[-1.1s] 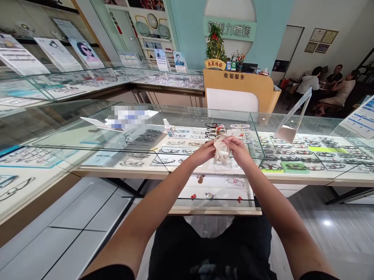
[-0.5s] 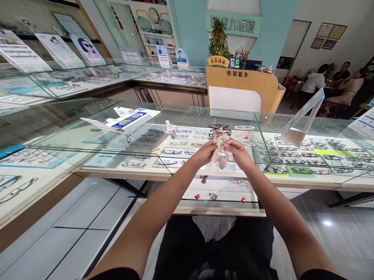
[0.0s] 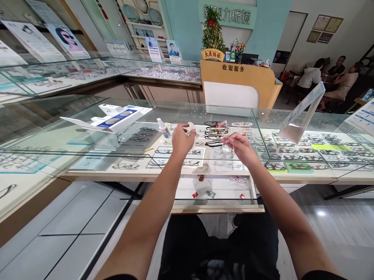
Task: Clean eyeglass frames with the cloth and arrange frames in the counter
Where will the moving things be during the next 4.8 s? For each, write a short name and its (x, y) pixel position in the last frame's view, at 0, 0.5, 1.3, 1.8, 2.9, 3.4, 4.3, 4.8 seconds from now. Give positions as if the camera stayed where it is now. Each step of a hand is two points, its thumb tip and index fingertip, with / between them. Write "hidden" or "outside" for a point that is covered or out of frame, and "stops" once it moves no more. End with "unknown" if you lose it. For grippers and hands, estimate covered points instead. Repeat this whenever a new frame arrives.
clear pink-tinted eyeglasses: (228, 142) (232, 123) (222, 77) (226, 82) (225, 80) (227, 82) (225, 84) (226, 86)
beige cleaning cloth: (191, 128) hidden hidden (187, 141) stops
left hand: (194, 129)/(188, 126) (230, 127)/(224, 102) (218, 89)/(185, 64) (214, 95)/(193, 73) (209, 89)/(195, 66) (210, 94)/(195, 68) (218, 100)/(190, 66) (222, 102)/(192, 68)
right hand: (228, 138)/(230, 141) (235, 120)/(236, 127) (241, 97)/(251, 75) (245, 98)/(258, 76) (249, 95)/(255, 86) (251, 97)/(255, 81) (246, 103)/(251, 75) (243, 107)/(250, 75)

